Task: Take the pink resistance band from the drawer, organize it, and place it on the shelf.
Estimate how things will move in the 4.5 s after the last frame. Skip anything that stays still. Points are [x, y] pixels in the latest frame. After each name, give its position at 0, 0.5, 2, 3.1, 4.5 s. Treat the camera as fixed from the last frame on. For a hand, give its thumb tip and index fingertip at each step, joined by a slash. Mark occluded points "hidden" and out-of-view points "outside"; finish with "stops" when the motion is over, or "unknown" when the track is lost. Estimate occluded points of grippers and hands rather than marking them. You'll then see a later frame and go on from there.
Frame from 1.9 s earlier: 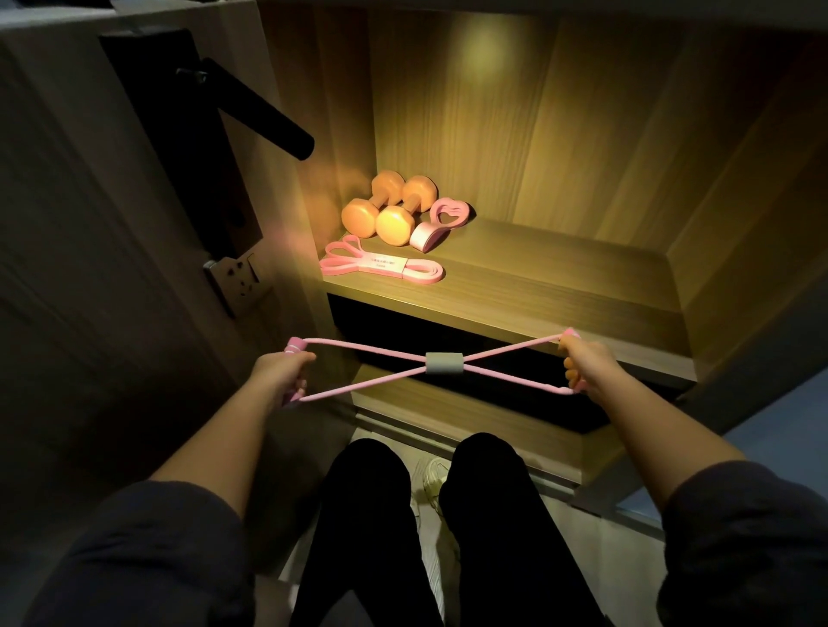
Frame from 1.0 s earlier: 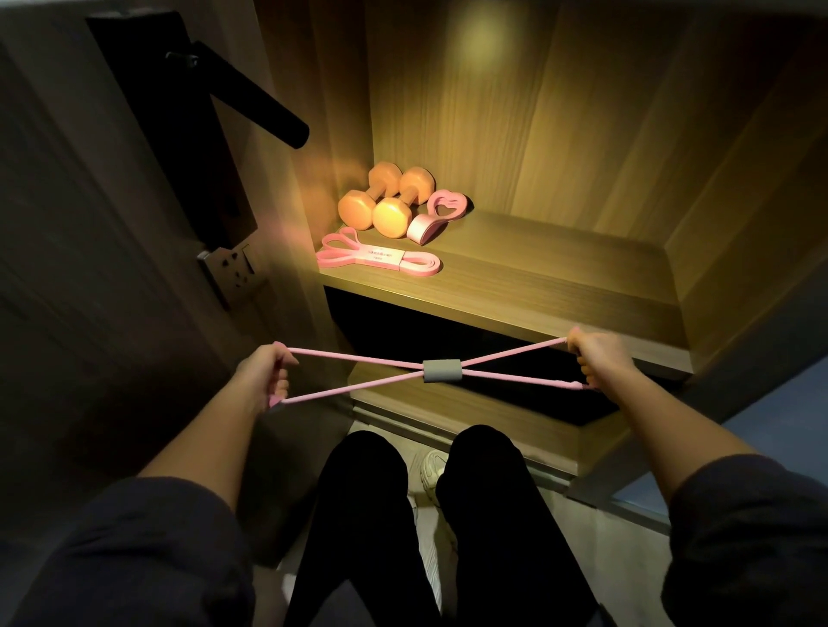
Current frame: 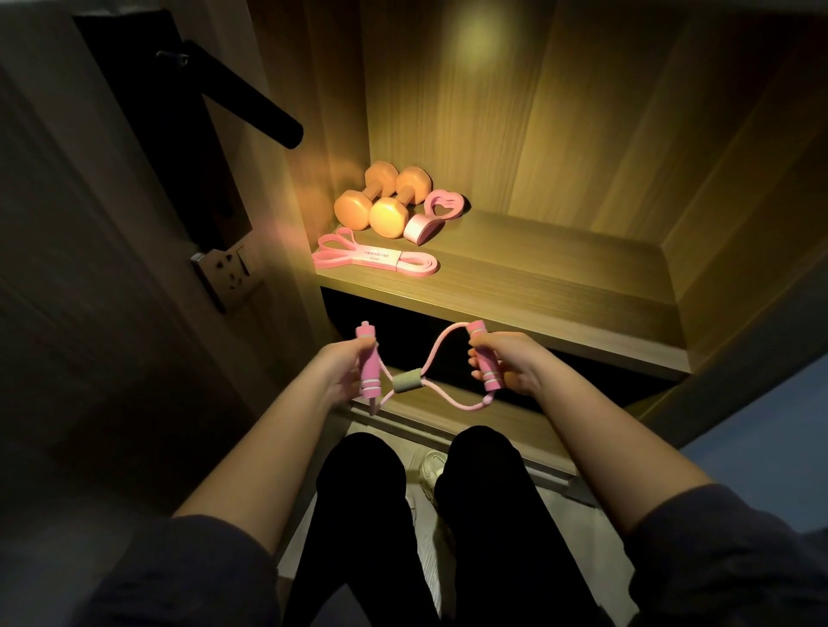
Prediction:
pink figure-eight resistance band with handles: [417, 375] [425, 375] [441, 355] [425, 341] [371, 254]
left hand: [377, 343]/[380, 355] [416, 359]/[415, 359] [397, 343]/[396, 356] [382, 340]/[384, 339] [341, 250]/[343, 227]
right hand: [466, 347]/[468, 348] [440, 351]/[443, 350] [458, 364]/[445, 352] [474, 351]/[466, 348] [397, 271]/[375, 255]

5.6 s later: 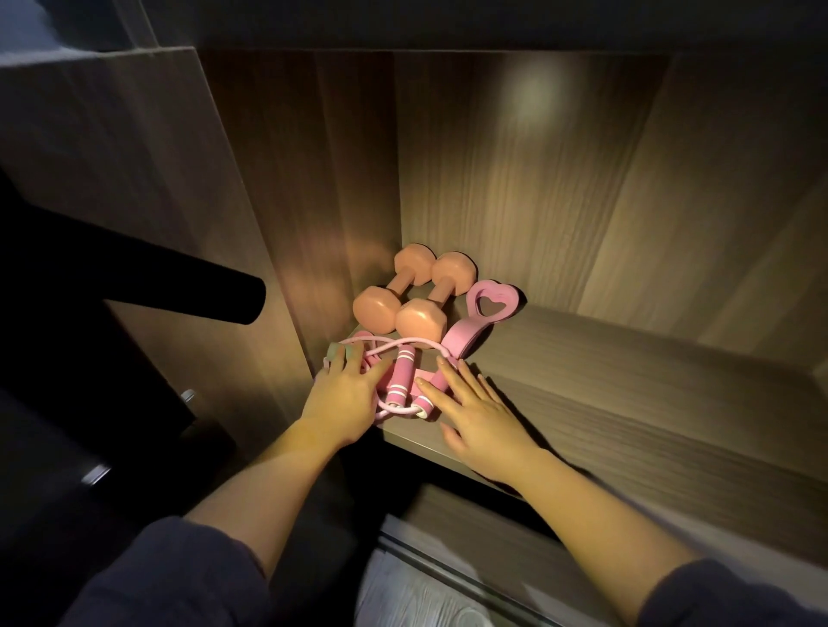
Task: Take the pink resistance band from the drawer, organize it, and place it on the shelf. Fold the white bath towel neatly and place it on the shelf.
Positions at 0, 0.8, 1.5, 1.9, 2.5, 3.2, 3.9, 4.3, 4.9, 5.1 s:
left hand: [386, 397]/[389, 349] [391, 388]/[405, 352] [382, 379]/[383, 343] [407, 467]/[391, 401] [526, 487]/[500, 408] outside unknown
right hand: [443, 418]/[419, 372] [424, 409]/[416, 361] [451, 411]/[439, 363] [508, 498]/[505, 427] [565, 489]/[574, 416] outside unknown

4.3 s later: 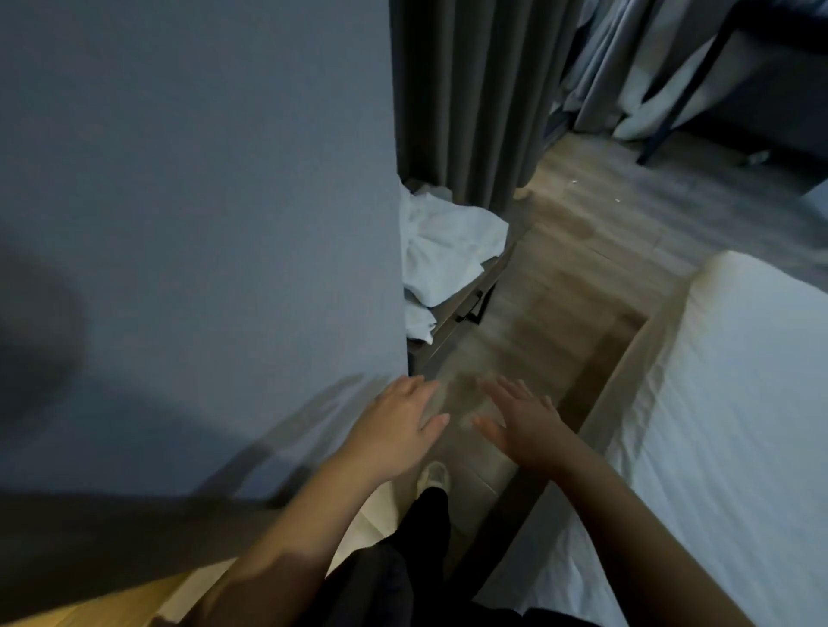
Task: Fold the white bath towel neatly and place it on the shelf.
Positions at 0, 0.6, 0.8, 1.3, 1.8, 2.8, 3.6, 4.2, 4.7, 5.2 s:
white bath towel with gold embroidery: [414, 278] [414, 278] [414, 278] [414, 278] [408, 184] [418, 162] [467, 16] outside outside outside
left hand: [446, 410]/[437, 374] [480, 295]/[467, 278] [473, 260]/[456, 252] [424, 219]/[399, 208] [389, 220]/[380, 228] [387, 217]/[388, 217] [335, 18]/[339, 12] outside outside outside
right hand: [471, 415]/[476, 374] [502, 293]/[501, 272] [505, 260]/[497, 238] [479, 205]/[458, 190] [455, 200]/[435, 186] [395, 166]/[394, 168] [419, 42]/[425, 54] outside outside outside

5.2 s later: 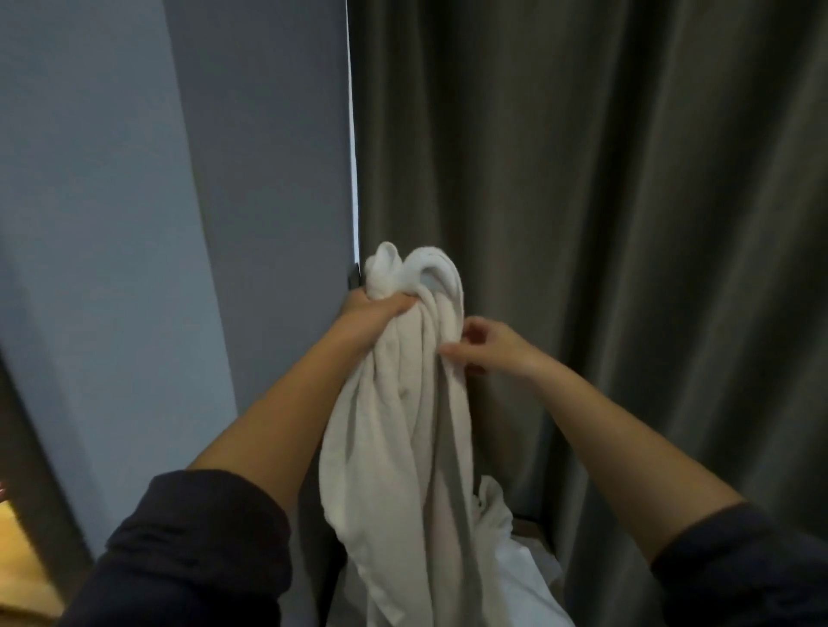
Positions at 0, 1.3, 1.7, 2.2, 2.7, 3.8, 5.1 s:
white bath towel with gold embroidery: [404, 440] [4, 626] outside outside outside outside outside
left hand: [413, 292]/[396, 292] outside outside outside outside outside outside
right hand: [439, 348]/[448, 339] [85, 421]/[57, 428] outside outside outside outside outside

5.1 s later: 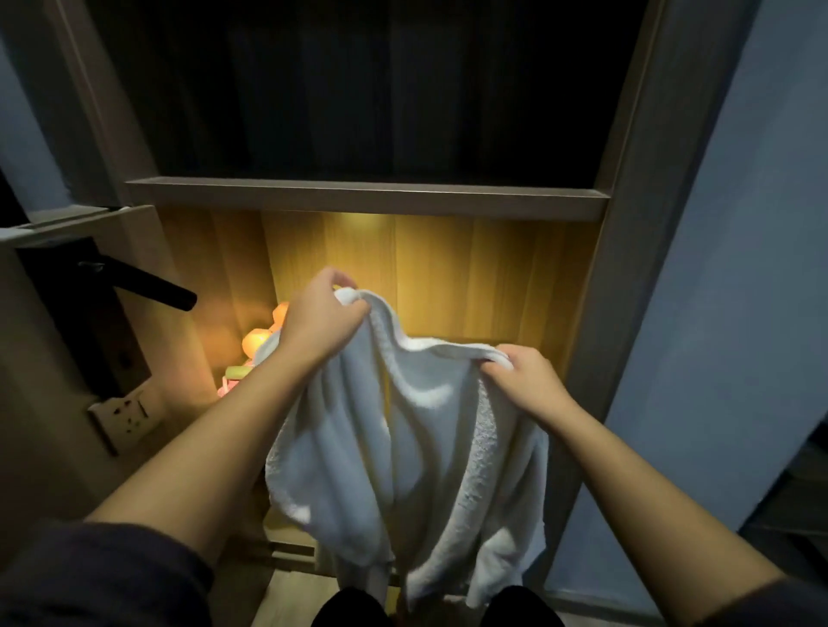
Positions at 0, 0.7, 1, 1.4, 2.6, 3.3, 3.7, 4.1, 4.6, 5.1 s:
white bath towel with gold embroidery: [408, 446] [436, 476] [415, 463] [409, 454] [397, 448] [378, 466] [407, 495] [423, 484] [447, 466] [419, 478]
left hand: [357, 298]/[353, 284] [434, 343]/[427, 348] [369, 300]/[365, 309] [320, 285]/[322, 291] [368, 315]/[372, 321] [385, 326]/[388, 336] [412, 309]/[417, 332] [418, 372]/[391, 384] [371, 392]/[360, 394] [424, 318]/[416, 337]
right hand: [484, 363]/[485, 378] [446, 357]/[461, 362] [466, 379]/[486, 385] [518, 370]/[511, 381] [502, 369]/[498, 366] [468, 363]/[453, 362] [421, 408]/[421, 423] [452, 376]/[447, 385] [490, 354]/[489, 368] [460, 363]/[450, 370]

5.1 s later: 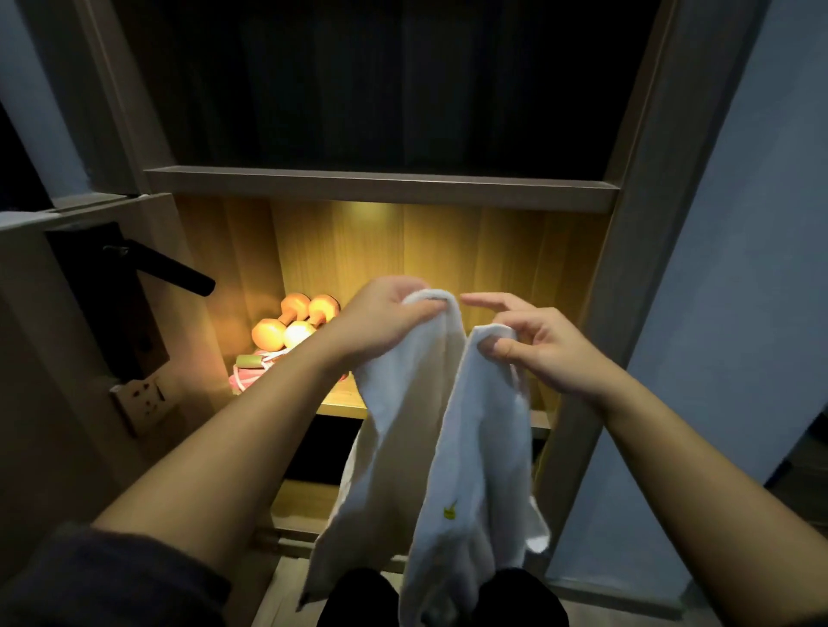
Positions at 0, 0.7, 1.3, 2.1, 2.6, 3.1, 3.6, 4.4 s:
white bath towel with gold embroidery: [437, 452] [436, 459] [450, 465] [445, 472] [450, 473] [477, 433] [462, 404] [436, 416]
left hand: [442, 301]/[434, 319] [441, 306]/[435, 314] [443, 322]/[439, 308] [450, 338]/[426, 333] [447, 356]/[454, 354] [443, 381]/[441, 383] [443, 305]/[415, 316] [439, 279]/[426, 306]
right hand: [477, 342]/[467, 351] [457, 335]/[449, 339] [463, 330]/[458, 333] [460, 347]/[455, 341] [464, 339]/[458, 345] [510, 250]/[504, 262] [610, 193]/[597, 214] [524, 270]/[510, 277]

